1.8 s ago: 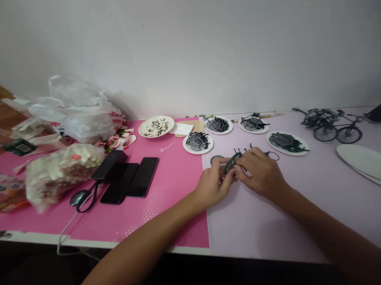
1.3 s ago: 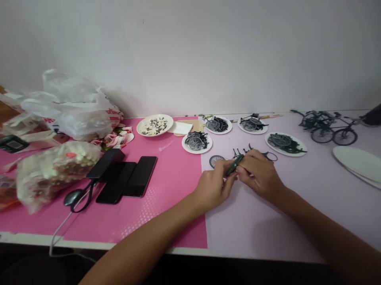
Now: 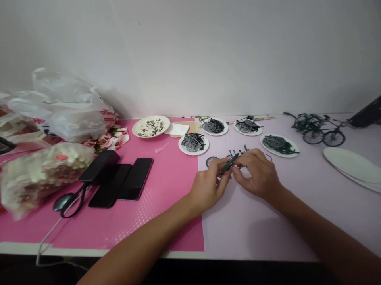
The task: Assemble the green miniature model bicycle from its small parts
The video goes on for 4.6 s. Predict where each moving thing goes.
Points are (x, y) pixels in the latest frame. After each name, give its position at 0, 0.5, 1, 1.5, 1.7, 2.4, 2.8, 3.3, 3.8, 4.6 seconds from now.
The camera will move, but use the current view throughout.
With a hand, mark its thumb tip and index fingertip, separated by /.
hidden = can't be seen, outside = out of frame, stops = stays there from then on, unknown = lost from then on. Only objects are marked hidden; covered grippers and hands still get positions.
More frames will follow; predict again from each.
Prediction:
green miniature bicycle frame with front wheel: (229, 165) (232, 166) (230, 165) (231, 167) (225, 161) (208, 148) (207, 148) (209, 148) (214, 151) (230, 138)
left hand: (228, 174)/(229, 160) (230, 175)/(228, 161) (230, 175)/(229, 161) (230, 174)/(229, 161) (226, 169)/(221, 158) (208, 149)/(197, 146) (206, 150)/(200, 146) (207, 148)/(201, 144) (212, 152)/(206, 147) (213, 156)/(201, 150)
right hand: (233, 165)/(232, 167) (235, 167)/(235, 176) (234, 167)/(233, 173) (235, 167)/(236, 177) (240, 164)/(237, 171) (230, 163)/(228, 165) (229, 163)/(225, 167) (245, 147)/(239, 148) (241, 148)/(237, 144) (238, 151)/(237, 146)

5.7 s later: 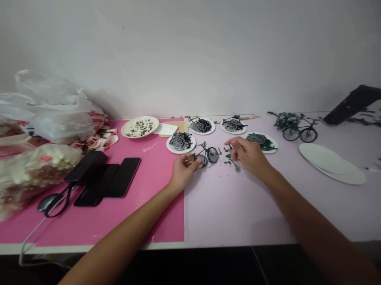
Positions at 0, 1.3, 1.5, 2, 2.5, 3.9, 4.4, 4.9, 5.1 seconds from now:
thin metal axle pin: hidden hidden hidden hidden (213, 166) (217, 159) stops
left hand: (204, 158)/(194, 160) (194, 156)/(189, 154) (211, 153)/(210, 155) (216, 161)/(220, 161) (213, 158)/(213, 155) (220, 163)/(219, 161) stops
right hand: (230, 143)/(224, 149) (243, 154)/(243, 155) (232, 150)/(228, 154) (224, 154)/(217, 158) (227, 168)/(226, 171) (221, 159)/(221, 161) (222, 158)/(220, 161) stops

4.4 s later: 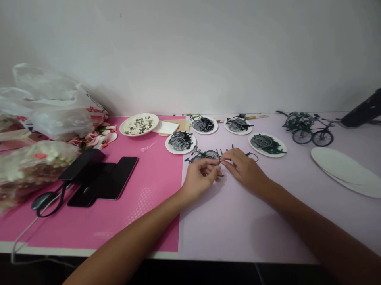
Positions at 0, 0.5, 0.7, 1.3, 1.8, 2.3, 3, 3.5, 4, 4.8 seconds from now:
right hand: (223, 162)/(221, 165) (223, 161)/(220, 164) (223, 162)/(219, 164) (223, 162)/(219, 164) (222, 163)/(221, 163) (222, 163)/(221, 163) (222, 164)/(223, 167) (244, 145)/(239, 149) (244, 155)/(252, 157) (250, 147)/(249, 151)

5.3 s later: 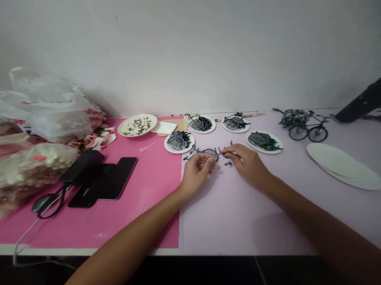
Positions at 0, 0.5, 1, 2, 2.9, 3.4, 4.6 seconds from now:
left hand: (216, 157)/(212, 160) (215, 156)/(211, 160) (215, 156)/(211, 159) (214, 157)/(211, 161) (217, 159)/(212, 162) (219, 161)/(214, 163) (220, 164)/(214, 167)
right hand: (227, 153)/(222, 154) (226, 155)/(220, 155) (227, 154)/(220, 157) (224, 157)/(219, 157) (224, 157)/(224, 165) (224, 157)/(224, 162) (222, 158)/(229, 169)

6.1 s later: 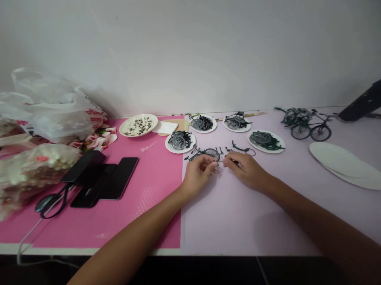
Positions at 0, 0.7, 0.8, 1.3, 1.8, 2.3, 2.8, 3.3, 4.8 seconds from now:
thin metal axle pin: (219, 162) (211, 157) (211, 157) (211, 157) (214, 159) hidden hidden hidden hidden
left hand: (219, 162)/(215, 164) (211, 155)/(209, 157) (212, 155)/(210, 157) (212, 155)/(212, 156) (215, 157)/(214, 159) (218, 155)/(212, 161) stops
right hand: (223, 160)/(227, 169) (218, 177)/(219, 180) (218, 178)/(219, 181) (221, 174)/(221, 180) (227, 159)/(223, 163) (225, 156)/(223, 159) (224, 157)/(223, 162) stops

